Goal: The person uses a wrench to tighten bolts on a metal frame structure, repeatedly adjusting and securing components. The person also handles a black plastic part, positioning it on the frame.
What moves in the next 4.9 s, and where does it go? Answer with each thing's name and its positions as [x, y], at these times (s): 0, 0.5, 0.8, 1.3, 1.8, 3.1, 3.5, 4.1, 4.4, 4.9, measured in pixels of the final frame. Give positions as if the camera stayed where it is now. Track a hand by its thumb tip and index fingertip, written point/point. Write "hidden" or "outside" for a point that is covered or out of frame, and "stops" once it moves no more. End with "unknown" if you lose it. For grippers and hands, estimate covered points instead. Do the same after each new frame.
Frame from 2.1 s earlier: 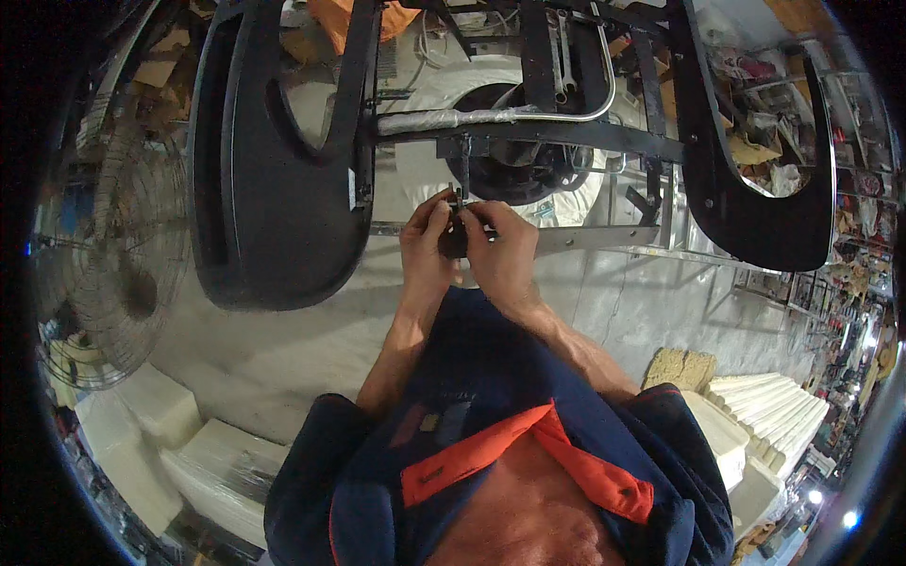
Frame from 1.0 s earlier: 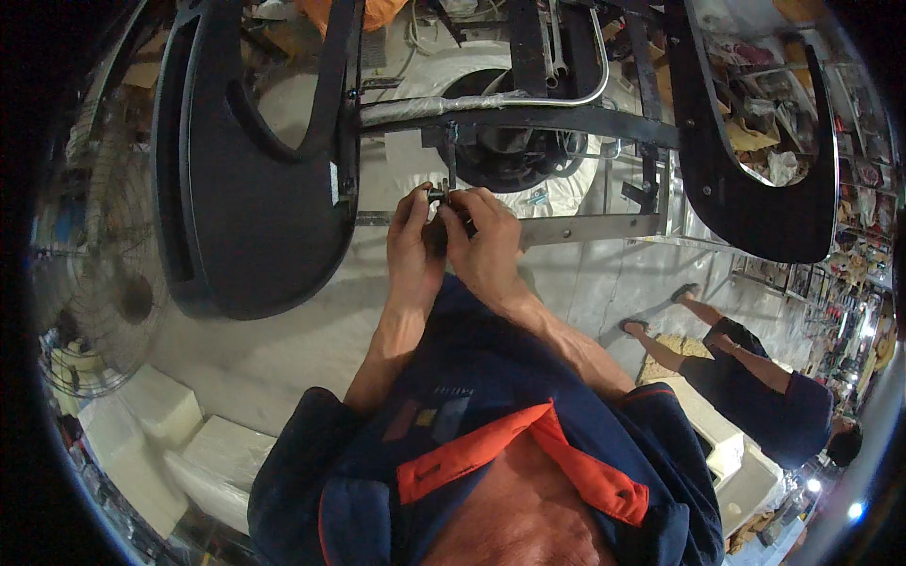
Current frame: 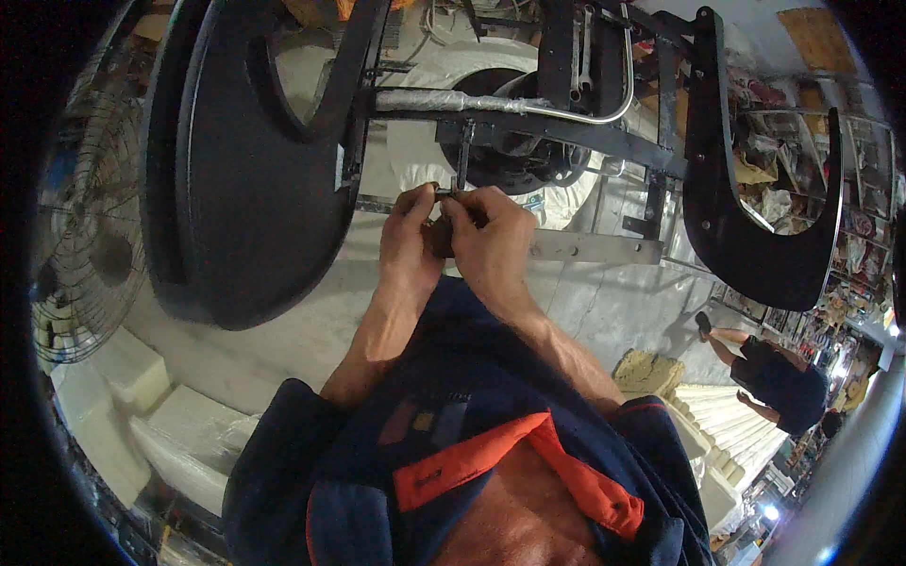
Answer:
flat metal bar with holes: [552, 245] [557, 242] [556, 235] [552, 241] [559, 234] [546, 220] stops
left hand: [426, 191]/[432, 185] [431, 180]/[437, 181] [430, 165]/[435, 167] [429, 176]/[433, 178] [441, 196]/[441, 169] [393, 312]/[390, 306] [391, 402]/[385, 392] [386, 353]/[383, 347] [397, 267]/[395, 250] [420, 190]/[423, 169]
right hand: [453, 203]/[463, 199] [459, 199]/[468, 195] [453, 185]/[465, 189] [456, 199]/[470, 177] [493, 216]/[515, 181] [477, 239]/[477, 231] [455, 231]/[454, 232] [451, 222]/[452, 222] [459, 213]/[461, 215] [484, 219]/[486, 209]

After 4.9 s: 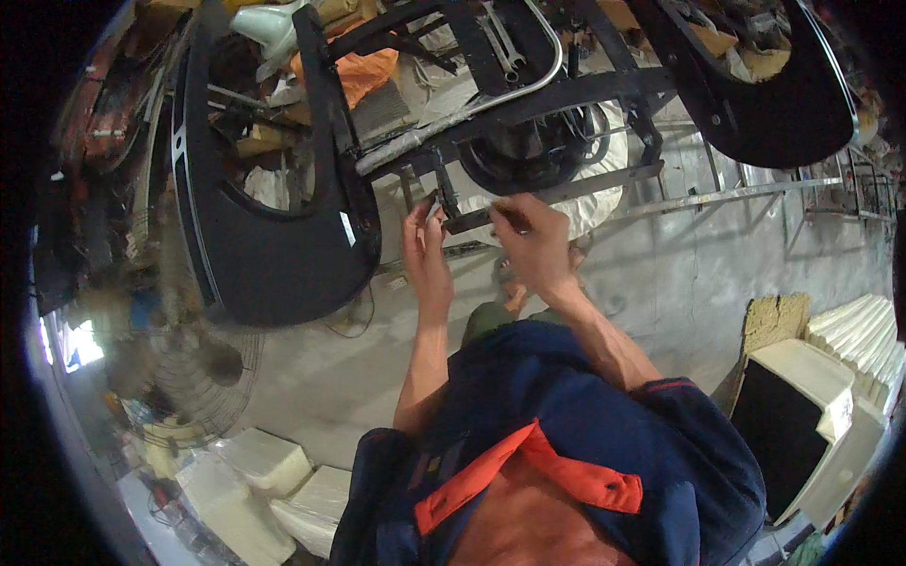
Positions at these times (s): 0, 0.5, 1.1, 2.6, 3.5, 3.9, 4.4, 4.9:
small steel bolt: [444, 204] [435, 197] [429, 204] [441, 200] [462, 191] [452, 190] [453, 190] [450, 197]
left hand: [431, 222]/[430, 204] [425, 202]/[428, 193] [414, 209]/[421, 198] [413, 206]/[424, 193] [454, 191]/[459, 190] [447, 185]/[454, 185] [448, 188]/[455, 190] [445, 189]/[448, 191]
right hand: [494, 222]/[493, 213] [460, 200]/[459, 196] [515, 266]/[511, 263] [591, 189]/[598, 187] [483, 190]/[478, 175] [475, 175]/[485, 177] [477, 175]/[486, 180] [508, 184]/[482, 181]

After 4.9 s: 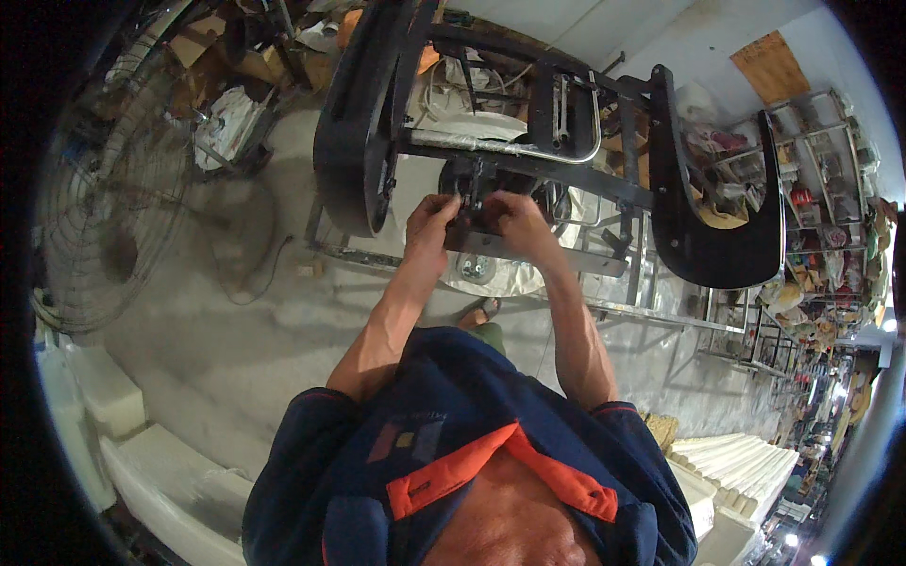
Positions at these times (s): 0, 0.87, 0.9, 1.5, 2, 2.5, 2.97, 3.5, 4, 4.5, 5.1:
left hand: [457, 198]/[456, 201] [446, 205]/[445, 202] [444, 206]/[443, 202] [440, 203]/[437, 199] [431, 209]/[434, 200] [415, 271]/[413, 263] [398, 281]/[400, 274] [362, 275]/[365, 270] [357, 262]/[360, 259] [363, 257]/[366, 255] [383, 258]/[388, 254]
right hand: [506, 221]/[484, 208] [477, 211]/[474, 208] [474, 210]/[473, 208] [472, 205]/[471, 204] [482, 209]/[480, 204] [550, 110]/[550, 107] [549, 115]/[547, 114] [553, 94]/[557, 90] [559, 115]/[562, 110] [565, 93]/[562, 74] [559, 93]/[561, 91]

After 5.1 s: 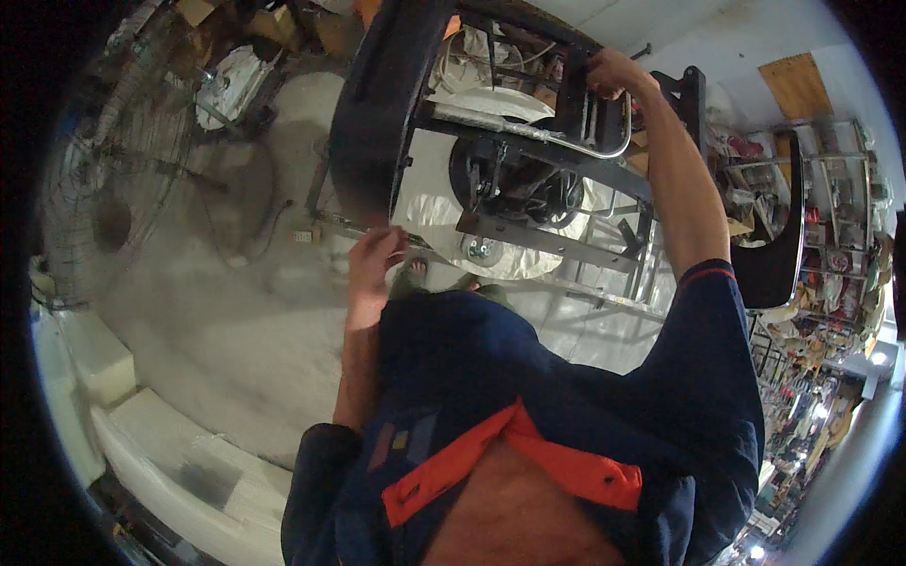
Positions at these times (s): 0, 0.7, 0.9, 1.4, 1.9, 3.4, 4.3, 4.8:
silver combination wrench: [595, 113] [609, 108] [606, 115] [598, 109] [652, 112] [548, 230] [540, 163] [554, 222]
silver combination wrench: [585, 116] [592, 116] [592, 118] [592, 111] [682, 113] [423, 263] [463, 241] [459, 204]
left hand: [391, 235]/[396, 231] [486, 203]/[484, 186] [487, 198]/[486, 180] [472, 195]/[475, 182] [464, 206]/[464, 194] [432, 235]/[435, 212] [469, 205]/[469, 189] [447, 199]/[450, 192]
right hand: [593, 82]/[595, 81] [602, 84]/[601, 80] [602, 85]/[600, 79] [595, 72]/[592, 70] [673, 80]/[674, 70] [534, 231]/[546, 219] [526, 152]/[529, 147] [538, 219]/[550, 206]

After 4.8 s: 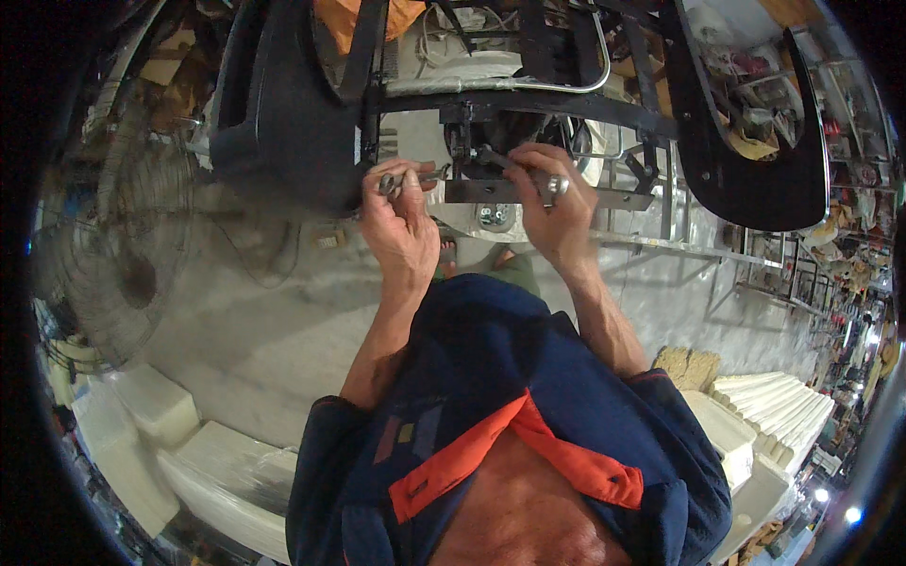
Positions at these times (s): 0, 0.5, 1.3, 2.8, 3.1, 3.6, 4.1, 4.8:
flat metal bar with holes: [549, 194] [549, 194] [549, 194] [549, 194] [545, 190] [558, 176] [562, 196] [560, 197]
silver combination wrench: [521, 170] [493, 201] [488, 113] [545, 186] [563, 226] [566, 244] [570, 267] [515, 177]
silver combination wrench: [415, 178] [426, 164] [444, 200] [442, 197] [450, 197] [451, 214] [447, 224] [457, 228]
left hand: [411, 176]/[413, 168] [423, 158]/[425, 154] [459, 194]/[451, 187] [448, 169]/[440, 152] [469, 174]/[459, 145] [471, 162]/[477, 167] [466, 184]/[463, 161] [466, 184]/[461, 157]
right hand: [515, 171]/[521, 154] [486, 212]/[489, 193] [478, 109]/[483, 111] [536, 185]/[527, 188] [557, 201]/[551, 206] [593, 177]/[587, 189] [566, 227]/[554, 235] [521, 181]/[515, 171]

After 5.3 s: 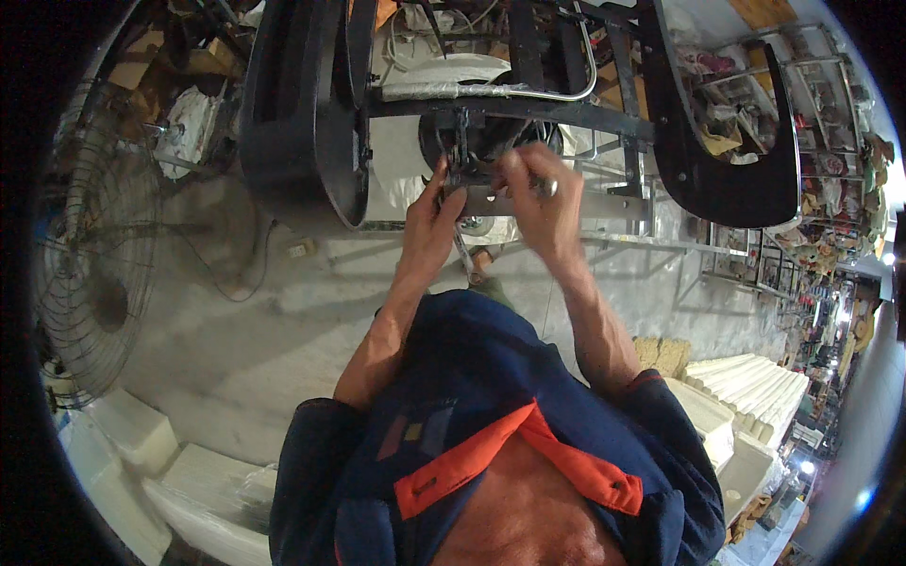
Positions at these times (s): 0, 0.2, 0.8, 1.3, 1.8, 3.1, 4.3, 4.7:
flat metal bar with holes: [552, 201] [554, 204] [559, 203] [551, 202] [549, 200] [593, 206] stops
silver combination wrench: [512, 175] [502, 118] [507, 205] [502, 166] [529, 132] [666, 207] [655, 150] [648, 144]
silver combination wrench: [457, 231] [458, 231] [459, 230] [457, 231] [458, 229] [514, 276] [610, 139] [601, 169]
left hand: [459, 191]/[449, 159] [464, 191]/[452, 155] [460, 193]/[445, 161] [461, 193]/[446, 157] [459, 192]/[444, 160] [528, 227]/[512, 196] [618, 156]/[617, 159] [616, 161]/[614, 170]
right hand: [505, 161]/[503, 165] [499, 72]/[498, 109] [508, 189]/[503, 190] [494, 134]/[494, 154] [540, 81]/[525, 120] [664, 206]/[668, 199] [654, 142]/[649, 143] [646, 135]/[643, 138]

